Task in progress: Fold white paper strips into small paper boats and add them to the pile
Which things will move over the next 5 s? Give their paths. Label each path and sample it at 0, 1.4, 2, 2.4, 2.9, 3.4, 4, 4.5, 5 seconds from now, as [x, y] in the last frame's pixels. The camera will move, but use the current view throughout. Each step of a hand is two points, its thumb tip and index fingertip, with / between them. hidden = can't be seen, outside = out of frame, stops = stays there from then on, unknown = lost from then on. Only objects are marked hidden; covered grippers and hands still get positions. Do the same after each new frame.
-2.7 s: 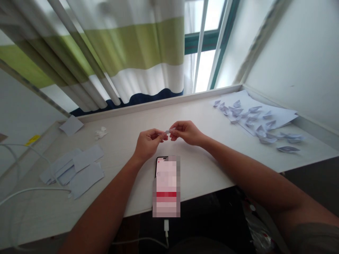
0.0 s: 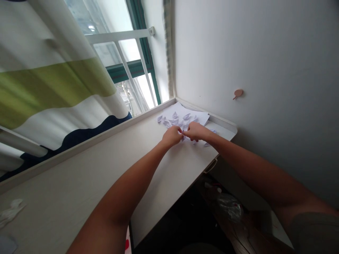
white paper strip: hidden outside outside outside [56, 198] [97, 178] [97, 180] [97, 187] [97, 188]
left hand: [181, 137]/[182, 136] outside outside outside [68, 190]/[71, 191] [92, 178]/[98, 174] [101, 180]/[97, 170] [102, 178]/[107, 183] [105, 179]/[105, 188]
right hand: [184, 134]/[189, 140] outside outside outside [70, 186]/[83, 182] [109, 167]/[112, 165] [100, 175]/[112, 168] [98, 177]/[109, 176] [96, 176]/[111, 176]

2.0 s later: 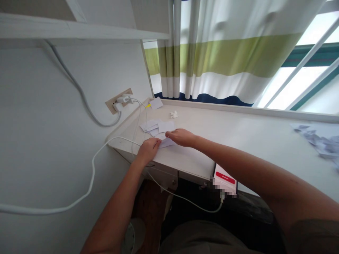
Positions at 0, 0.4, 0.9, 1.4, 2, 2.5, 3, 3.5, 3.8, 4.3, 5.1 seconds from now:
white paper strip: [166, 143] [168, 126] [239, 121] [255, 127] [259, 129] [257, 132] [258, 133] [254, 131] [253, 128] [253, 130] [257, 133]
left hand: [160, 141]/[162, 143] [164, 123]/[158, 117] [225, 122]/[219, 124] [235, 127]/[234, 127] [241, 132]/[234, 124] [242, 132]/[235, 137] [245, 134]/[234, 139] [243, 130]/[234, 134] [241, 127]/[232, 132] [241, 128]/[233, 134] [242, 132]/[238, 133]
right hand: [171, 138]/[167, 138] [175, 128]/[174, 128] [230, 121]/[231, 125] [243, 129]/[244, 129] [248, 129]/[245, 131] [247, 129]/[241, 134] [248, 127]/[241, 135] [243, 129]/[242, 142] [239, 132]/[240, 143] [244, 131]/[238, 135] [245, 134]/[242, 134]

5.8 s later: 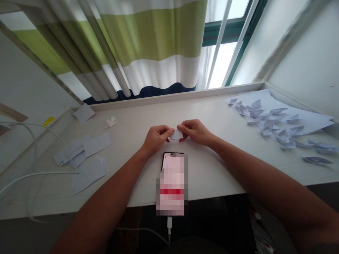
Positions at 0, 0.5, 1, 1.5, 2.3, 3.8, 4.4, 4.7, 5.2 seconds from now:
left hand: [179, 130]/[174, 135] [178, 130]/[174, 133] [182, 133]/[177, 134] [175, 126]/[171, 130] [177, 128]/[173, 127] [177, 128]/[174, 128] [176, 128]/[174, 128] [178, 129]/[174, 134] [178, 127]/[172, 133]
right hand: [174, 126]/[179, 134] [172, 127]/[177, 134] [173, 130]/[178, 137] [176, 122]/[178, 133] [173, 131]/[177, 137] [174, 127]/[177, 132] [173, 129]/[176, 133] [175, 126]/[177, 131] [176, 124]/[173, 124]

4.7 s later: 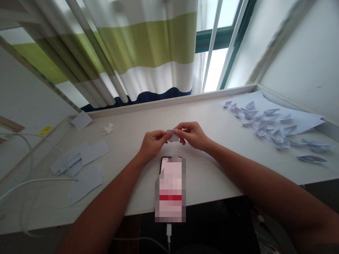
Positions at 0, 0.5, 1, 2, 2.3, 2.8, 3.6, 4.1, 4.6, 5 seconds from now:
white paper strip: [173, 135] [169, 133] [165, 132] [167, 133] [167, 135] [167, 131] [170, 136] [169, 137] [171, 137] [173, 137]
left hand: [174, 134]/[171, 139] [174, 132]/[169, 137] [169, 130]/[165, 137] [171, 130]/[168, 135] [170, 129]/[166, 139] [167, 126]/[169, 130] [174, 132]/[173, 134] [172, 133]/[172, 134] [174, 135]/[172, 135] [175, 135]/[174, 136]
right hand: [171, 131]/[174, 136] [172, 129]/[170, 129] [170, 138]/[166, 128] [174, 133]/[166, 131] [174, 133]/[167, 134] [174, 133]/[167, 127] [173, 134]/[169, 131] [172, 136]/[169, 136] [173, 135]/[171, 134] [172, 134]/[174, 137]

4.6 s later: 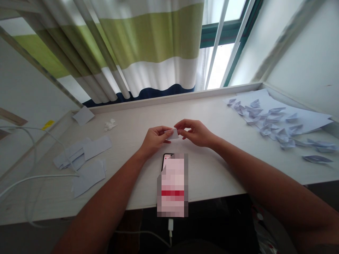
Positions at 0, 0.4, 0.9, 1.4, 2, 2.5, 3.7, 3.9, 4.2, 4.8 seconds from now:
white paper strip: [174, 133] [176, 134] [171, 131] [177, 130] [179, 133] [179, 135] [176, 128] [176, 129] [175, 130] [175, 126]
left hand: [177, 131]/[174, 132] [179, 131]/[177, 133] [174, 127]/[173, 129] [177, 129]/[179, 131] [180, 133]/[180, 133] [180, 135]/[181, 134] [176, 128]/[176, 131] [176, 129]/[174, 129] [175, 129]/[173, 129] [175, 129]/[172, 125]
right hand: [176, 132]/[173, 130] [175, 131]/[177, 134] [175, 133]/[172, 127] [172, 130]/[172, 127] [175, 130]/[175, 132] [173, 131]/[176, 133] [172, 131]/[176, 134] [171, 133]/[178, 136] [172, 133]/[176, 134] [174, 134]/[172, 134]

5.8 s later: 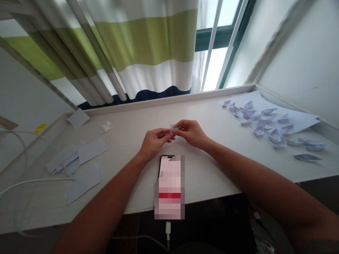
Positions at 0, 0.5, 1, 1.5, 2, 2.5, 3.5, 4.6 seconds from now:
left hand: [176, 135]/[174, 132] [176, 134]/[174, 133] [174, 132]/[171, 134] [174, 133]/[173, 136] [171, 131]/[169, 136] [174, 133]/[171, 133] [173, 130]/[168, 134] [172, 133]/[169, 136]
right hand: [169, 131]/[173, 131] [168, 132]/[174, 131] [170, 130]/[171, 122] [170, 131]/[171, 128] [171, 135]/[170, 127] [170, 134]/[177, 136] [168, 138]/[172, 132] [169, 135]/[171, 138]

